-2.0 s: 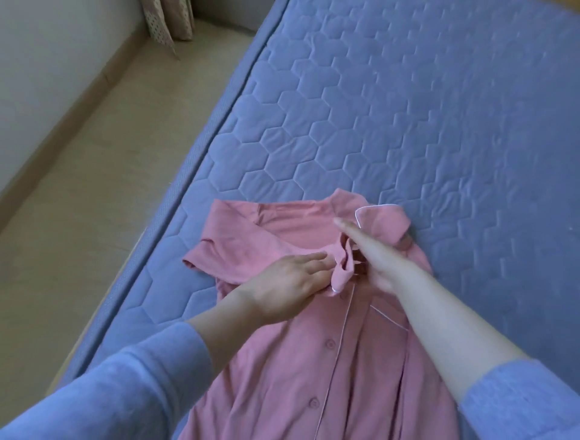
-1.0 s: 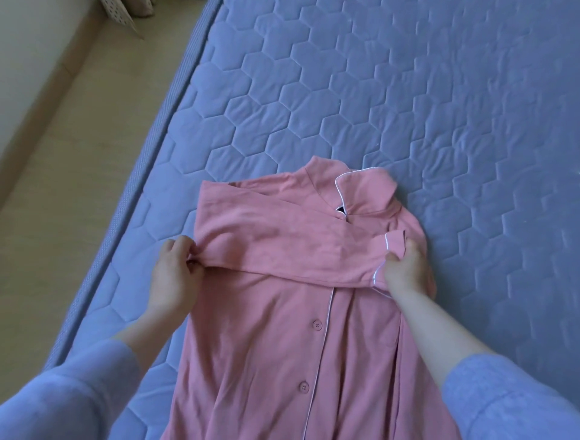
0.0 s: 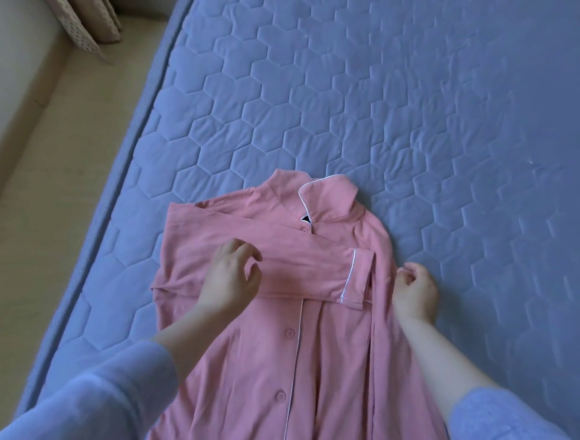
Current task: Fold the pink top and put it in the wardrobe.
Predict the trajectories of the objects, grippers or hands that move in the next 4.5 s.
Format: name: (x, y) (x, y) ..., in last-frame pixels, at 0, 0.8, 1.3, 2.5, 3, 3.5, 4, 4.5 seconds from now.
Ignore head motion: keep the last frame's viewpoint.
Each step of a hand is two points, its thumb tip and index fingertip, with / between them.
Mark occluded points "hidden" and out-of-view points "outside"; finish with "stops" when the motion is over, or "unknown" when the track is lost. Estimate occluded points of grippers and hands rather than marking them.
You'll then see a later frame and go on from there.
pink button-up top: (285, 331) (315, 328) (327, 328) (398, 329) (409, 362) (418, 353) (433, 361) (430, 395)
left hand: (251, 268)/(259, 261) (389, 238)/(391, 228) (415, 246)/(410, 238) (473, 269)/(464, 266) (502, 292)/(496, 292) (508, 298)/(497, 294) (513, 290)/(508, 280) (448, 295)/(445, 291)
right hand: (404, 270)/(406, 266) (411, 264)/(410, 266) (431, 294)/(433, 307) (526, 331)/(530, 329) (544, 396)/(543, 395) outside outside outside

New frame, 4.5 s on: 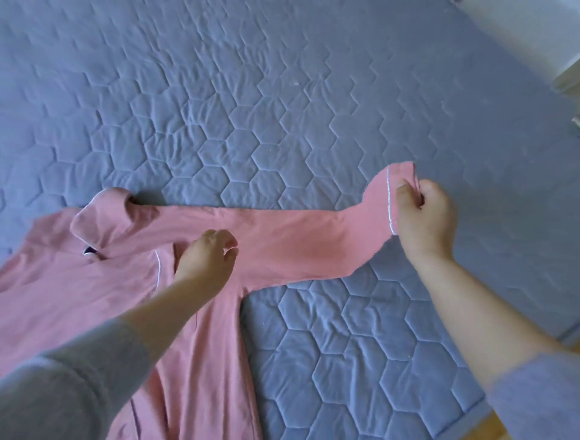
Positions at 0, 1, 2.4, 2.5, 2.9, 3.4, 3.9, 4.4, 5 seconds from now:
pink button-up top: (159, 363) (136, 409) (175, 353) (172, 355) (160, 360) (163, 352) (146, 338) (155, 362) (155, 362)
left hand: (231, 246)/(233, 243) outside (116, 290)/(117, 294) (124, 287)/(124, 289) (125, 285)/(127, 281) (76, 247)/(66, 247) (39, 214)/(37, 201) (23, 249)/(22, 237) outside
right hand: (407, 187)/(412, 207) outside (238, 285)/(238, 276) (240, 286)/(243, 280) (200, 229)/(205, 214) (166, 214)/(175, 201) (124, 192)/(112, 183) (121, 221)/(122, 206) outside

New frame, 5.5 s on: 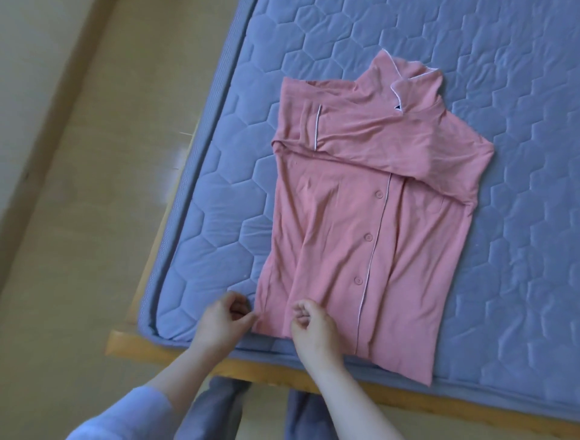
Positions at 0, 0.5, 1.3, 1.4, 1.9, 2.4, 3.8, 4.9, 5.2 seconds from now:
pink button-up top: (370, 218) (370, 214) (363, 218) (362, 220) (374, 227) (372, 225) (342, 209) (343, 221) (343, 221)
left hand: (255, 314)/(248, 305) (261, 314)/(256, 321) (220, 318)/(220, 316) (219, 318)/(222, 317) (333, 349)/(339, 344) (367, 359)/(372, 344) (352, 367)/(359, 355) (369, 151)/(363, 145) (363, 126)/(358, 108)
right hand: (296, 321)/(288, 309) (302, 334)/(295, 318) (308, 335)/(301, 318) (317, 341)/(318, 314) (410, 369)/(418, 362) (456, 388)/(450, 394) (477, 378)/(469, 375) (430, 179)/(432, 172) (430, 146)/(427, 141)

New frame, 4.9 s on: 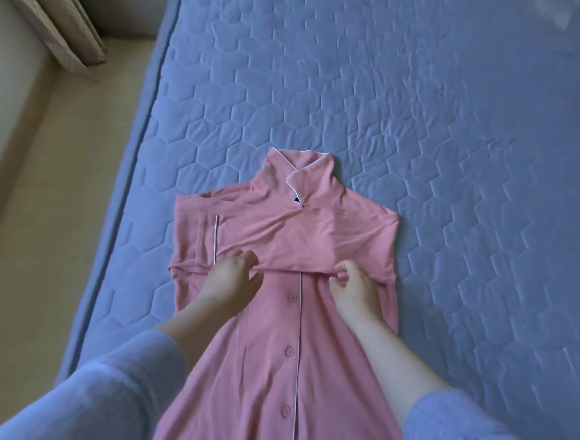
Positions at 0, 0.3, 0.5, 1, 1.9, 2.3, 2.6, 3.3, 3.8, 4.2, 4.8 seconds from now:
pink button-up top: (285, 313) (285, 313) (285, 313) (284, 303) (288, 313) (283, 383) (282, 388) (283, 388) (283, 388) (286, 383) (285, 391)
left hand: (259, 269)/(256, 260) (261, 233)/(254, 214) (261, 226)/(248, 210) (264, 218)/(246, 185) (249, 241)/(242, 229) (222, 392)/(235, 346) (237, 395)/(238, 335) (230, 384)/(222, 389) (197, 310)/(197, 315) (213, 300)/(211, 314) (242, 365)/(247, 369)
right hand: (333, 280)/(335, 269) (332, 237)/(330, 230) (327, 230)/(326, 228) (324, 225)/(352, 183) (358, 241)/(367, 250) (349, 391)/(342, 346) (317, 388)/(321, 338) (346, 409)/(350, 408) (377, 332)/(370, 331) (367, 322)/(372, 327) (331, 371)/(325, 371)

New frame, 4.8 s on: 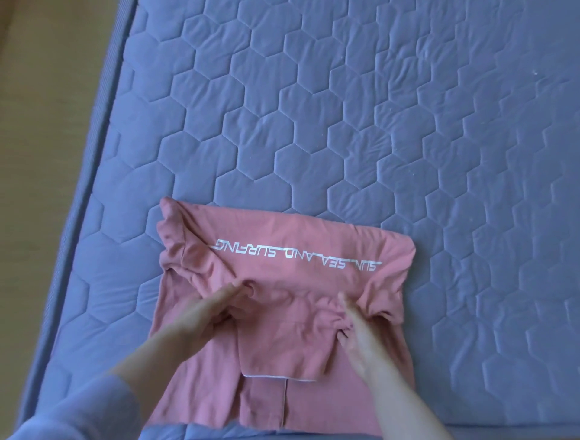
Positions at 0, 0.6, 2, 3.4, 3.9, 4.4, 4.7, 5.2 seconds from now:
pink button-up top: (285, 313) (283, 320) (281, 317) (337, 330) (321, 340) (284, 384) (242, 388) (215, 334)
left hand: (243, 286)/(246, 292) (239, 353)/(231, 363) (181, 274)/(152, 269) (413, 250)/(413, 243) (409, 248)/(412, 252) (354, 250)/(366, 252) (271, 238)/(288, 239) (169, 228)/(188, 221)
right hand: (333, 299)/(326, 300) (318, 362)/(328, 373) (388, 316)/(419, 322) (394, 320)/(402, 335) (402, 358)/(416, 388) (395, 409)/outside (326, 417)/outside (177, 366)/(175, 374)

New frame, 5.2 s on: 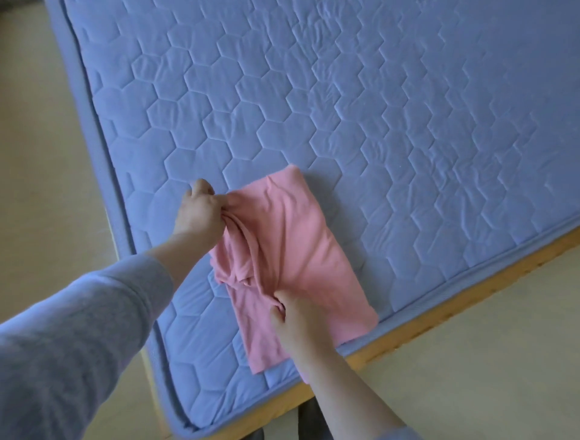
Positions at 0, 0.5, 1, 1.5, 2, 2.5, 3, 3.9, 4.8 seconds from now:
pink button-up top: (290, 268) (285, 268) (278, 263) (275, 263) (277, 266) (278, 269) (276, 246) (276, 217) (257, 185)
left hand: (215, 213)/(224, 204) (239, 221)/(226, 236) (210, 208)/(201, 204) (229, 231)/(196, 236) (229, 238)/(223, 250) (248, 279)/(228, 276) (225, 268)/(198, 220) (208, 179)/(210, 200) (206, 192)/(203, 200)
right hand: (275, 302)/(277, 308) (262, 316)/(265, 304) (250, 320)/(257, 319) (243, 318)/(254, 313) (257, 308)/(254, 313) (300, 266)/(319, 246) (312, 235)/(315, 229) (309, 173)/(311, 180) (298, 173)/(300, 170)

